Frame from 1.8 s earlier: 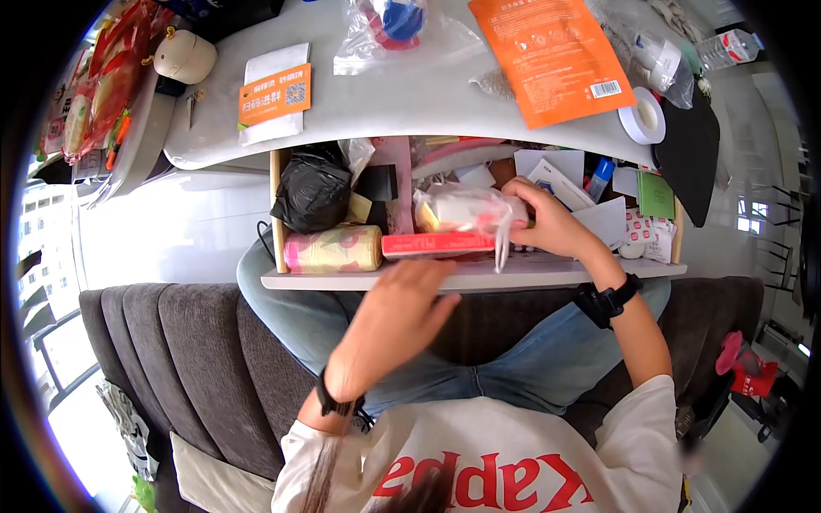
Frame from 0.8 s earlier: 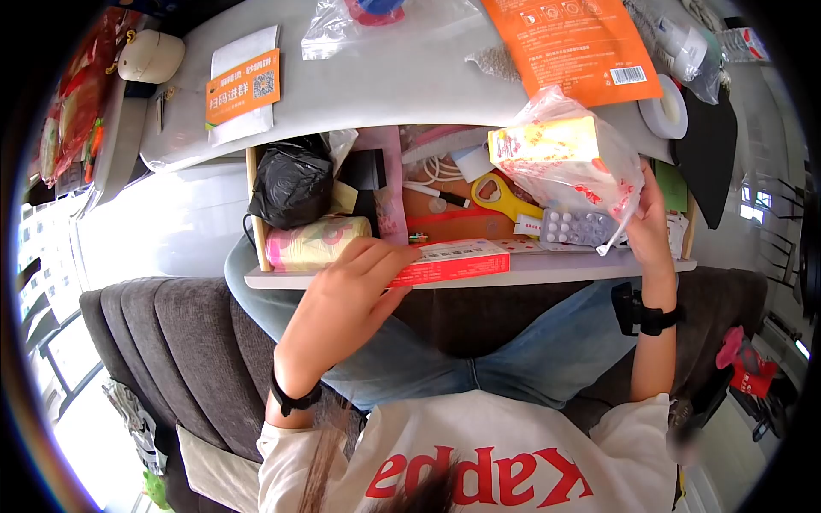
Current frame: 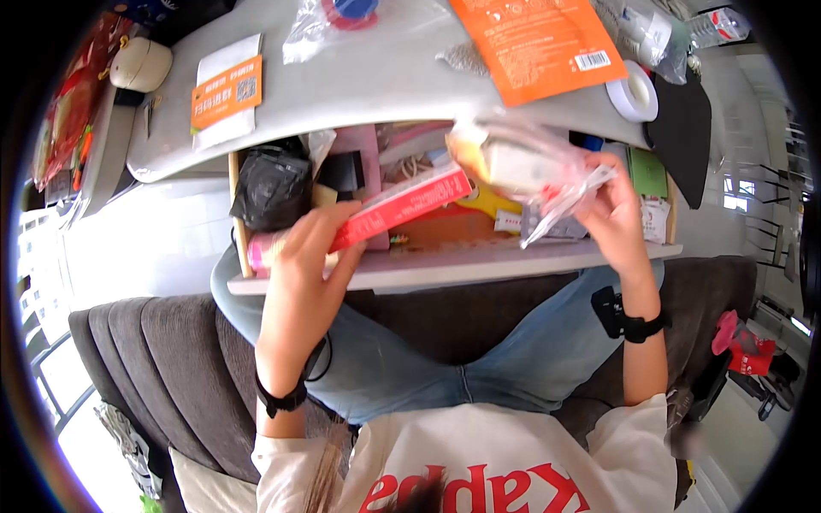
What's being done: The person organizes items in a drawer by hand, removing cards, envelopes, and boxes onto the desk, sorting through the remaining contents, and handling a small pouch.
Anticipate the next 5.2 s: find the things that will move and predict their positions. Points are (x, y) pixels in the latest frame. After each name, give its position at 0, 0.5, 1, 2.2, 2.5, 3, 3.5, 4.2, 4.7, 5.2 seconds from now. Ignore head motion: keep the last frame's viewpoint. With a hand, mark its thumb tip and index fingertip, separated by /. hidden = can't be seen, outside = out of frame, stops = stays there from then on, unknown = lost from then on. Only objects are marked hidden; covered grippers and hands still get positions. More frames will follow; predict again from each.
box in knotted plastic bag: (520, 164) (455, 200) (430, 163) stops
red and white medicine box: (400, 205) (440, 214) (464, 214) (442, 211) (456, 206) (446, 207) (438, 207) (436, 202) (435, 203) (439, 216)
stack of playing cards: hidden (454, 256) (454, 256) (485, 250) (498, 245) (502, 248) (499, 237) (503, 243) (504, 244) (507, 251)
silver pill blister pack: (554, 224) (559, 218) (564, 211) (547, 204) (540, 205) (533, 206) (521, 200) (516, 205) stops
white paper envelope: (606, 189) (606, 189) (606, 189) (595, 200) (591, 206) (586, 213) stops
left hand: (356, 245)/(354, 211) (411, 222)/(414, 191) (428, 218)/(430, 187) (475, 249)/(450, 231) (501, 240)/(487, 224) (493, 242)/(490, 227) (518, 246)/(488, 222) (518, 257)/(491, 206) (506, 231)/(493, 206) (510, 273)/(507, 230)
right hand: (571, 203)/(580, 165) (522, 210)/(509, 168) (555, 238)/(550, 204) (575, 242)/(579, 246) (575, 245)/(581, 240) (573, 234)/(568, 231) (554, 244)/(545, 238) (567, 250)/(554, 228) (547, 266)/(534, 236) (551, 265)/(546, 239)

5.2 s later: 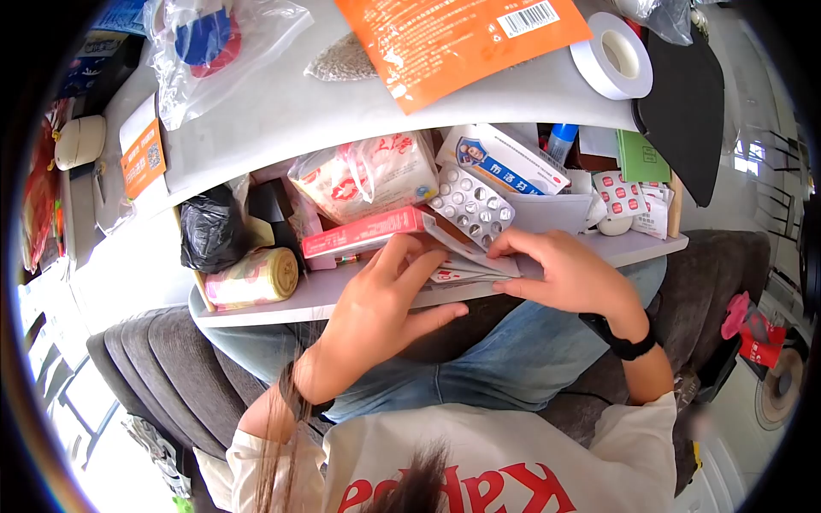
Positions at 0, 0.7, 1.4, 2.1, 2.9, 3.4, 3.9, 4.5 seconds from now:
box in knotted plastic bag: (366, 174) (366, 174) (366, 174) (366, 174) (366, 174) (366, 174) (351, 171) (376, 222)
red and white medicine box: (363, 237) (363, 237) (363, 237) (363, 237) (363, 237) (363, 237) (363, 237) (386, 255)
stack of playing cards: (467, 260) (495, 338) (439, 402) (434, 456) (279, 176) (264, 108) stops
left hand: (449, 305)/(442, 257) (453, 357)/(469, 336) (462, 481)/(410, 368) (473, 475)/(463, 497) (214, 240)/(202, 185) (255, 275)/(254, 250) (277, 194)/(296, 154) (274, 221)/(286, 203)
right hand: (504, 290)/(499, 257) (523, 326)/(523, 308) (461, 415)/(426, 377) (479, 453)/(404, 409) (293, 261)/(284, 151) (279, 168)/(258, 112) (369, 234)/(321, 162) (406, 265)/(382, 230)

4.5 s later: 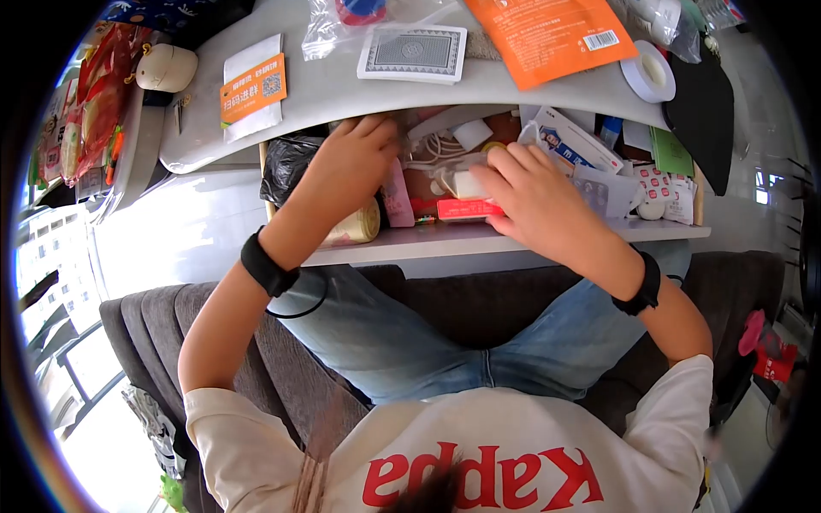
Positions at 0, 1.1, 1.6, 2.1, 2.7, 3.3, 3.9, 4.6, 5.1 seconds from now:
box in knotted plastic bag: (464, 181) (535, 189) (540, 199) (547, 212) stops
red and white medicine box: (472, 209) (532, 219) (533, 224) (542, 225) stops
crumpled clear plastic bag: hidden hidden (459, 130) (458, 155) (482, 167) (469, 173) (483, 185) stops
blue bottle with white cap: hidden hidden (465, 119) (465, 119) (465, 119) (465, 119) (465, 119) (473, 140) (448, 149)
left hand: (375, 165)/(391, 150) (425, 143)/(448, 104) (483, 182)/(487, 154) (489, 228)/(491, 207) (436, 187)/(442, 145) (487, 235)/(495, 200) (449, 208)/(445, 166) (461, 150)/(488, 119) (433, 157)/(460, 123)
right hand: (497, 210)/(486, 172) (570, 219)/(556, 177) (565, 225)/(559, 185) (488, 186)/(508, 177) (515, 166)/(517, 146) (516, 175)/(519, 164) (527, 179)/(516, 169) stops

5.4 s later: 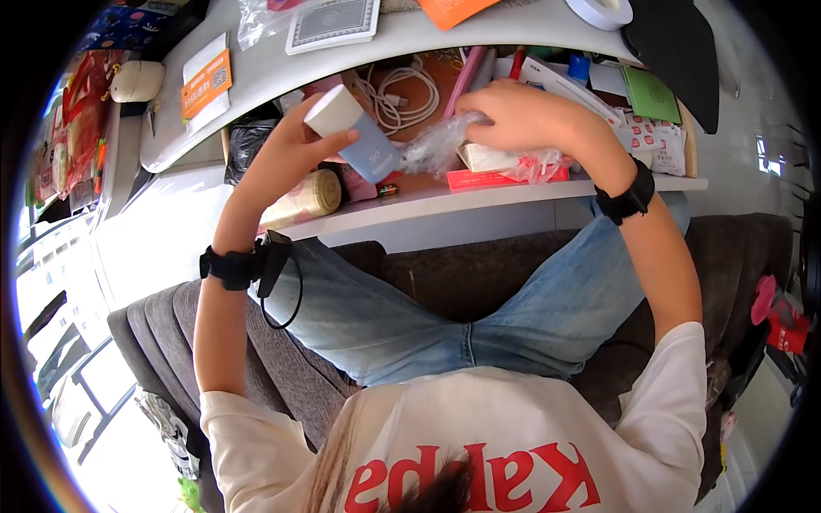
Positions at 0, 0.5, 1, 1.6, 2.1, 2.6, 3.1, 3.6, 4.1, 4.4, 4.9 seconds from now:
crumpled clear plastic bag: (436, 144) (430, 150) (440, 142) (441, 142) (443, 142) (448, 137) (452, 131) (456, 126) stops
blue bottle with white cap: (355, 135) (375, 140) (397, 146) stops
pink pouch of hair ties: (355, 180) (355, 180) (355, 180) (355, 180) (351, 157) (421, 99) (497, 120) (519, 216) (488, 266) (482, 275) (466, 339)
left hand: (357, 133)/(354, 108) (366, 110)/(366, 102) (410, 84)/(414, 52) (340, 154)/(364, 126) (333, 141)/(343, 134) (410, 192)/(420, 180) (550, 278)/(567, 264) (548, 346)/(516, 326) (528, 366)/(509, 363) (524, 360)/(517, 361) (478, 387)/(491, 379)
right hand: (476, 128)/(466, 114) (465, 143)/(450, 128) (452, 170)/(452, 143) (455, 165)/(462, 144) (457, 165)/(464, 146) (446, 109)/(451, 120) (593, 120)/(566, 141) (527, 351)/(526, 328) (520, 379)/(520, 359) (515, 370)/(528, 359) (492, 387)/(509, 377)

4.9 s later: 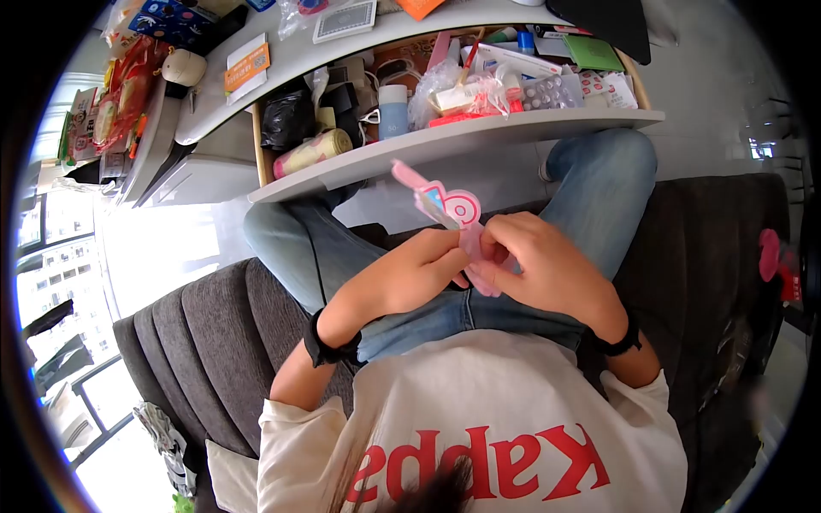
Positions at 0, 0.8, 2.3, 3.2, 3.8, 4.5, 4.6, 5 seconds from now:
pink pouch of hair ties: (452, 221) (441, 190) (443, 214) (449, 199) (447, 175) (497, 163) (503, 161) (503, 161)
left hand: (466, 251)/(482, 260) (451, 235)/(467, 240) (484, 260)/(491, 254) (457, 215)/(458, 201) (446, 216)/(437, 200) (328, 268)/(325, 254) (302, 251)/(300, 236) (219, 225)/(211, 218)
right hand: (485, 269)/(500, 253) (462, 254)/(485, 231) (469, 229)/(481, 223) (466, 227)/(467, 215) (497, 182)/(499, 162) (601, 246)/(578, 216) (611, 244)/(587, 216) (605, 236)/(582, 215)

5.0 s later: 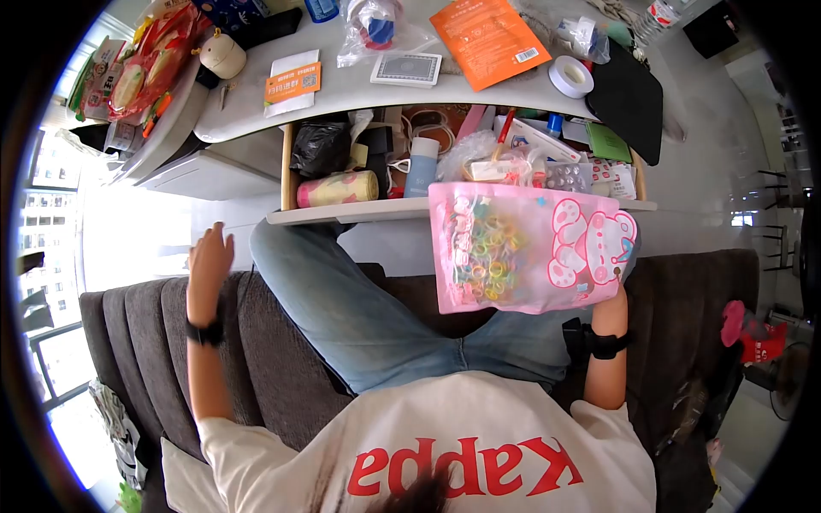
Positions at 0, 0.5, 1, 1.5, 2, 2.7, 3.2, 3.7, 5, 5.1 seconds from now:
pink pouch of hair ties: (529, 248) (496, 347) (469, 341) (457, 372) (479, 352) (484, 323) (485, 325) (482, 333) (480, 330) (480, 326)
grey-fronted desk drawer: (423, 208) (423, 208) (423, 208) (438, 205) (454, 212) stops
left hand: (229, 237)/(220, 226) (454, 388)/(505, 280) (441, 377)/(486, 296) (431, 397)/(491, 344) (458, 372)/(512, 333) (466, 339)/(516, 307) (465, 341)/(513, 307) (461, 357)/(509, 313) (467, 353)/(506, 303) (464, 347)/(502, 293)
right hand: (598, 319)/(583, 302) (503, 342)/(478, 335) (469, 320)/(452, 291) (453, 223)/(453, 193) (470, 133)/(467, 127) (461, 124)/(454, 108) (461, 110)/(466, 105) (470, 115)/(461, 113) (538, 108)/(550, 133) (565, 117)/(571, 146)

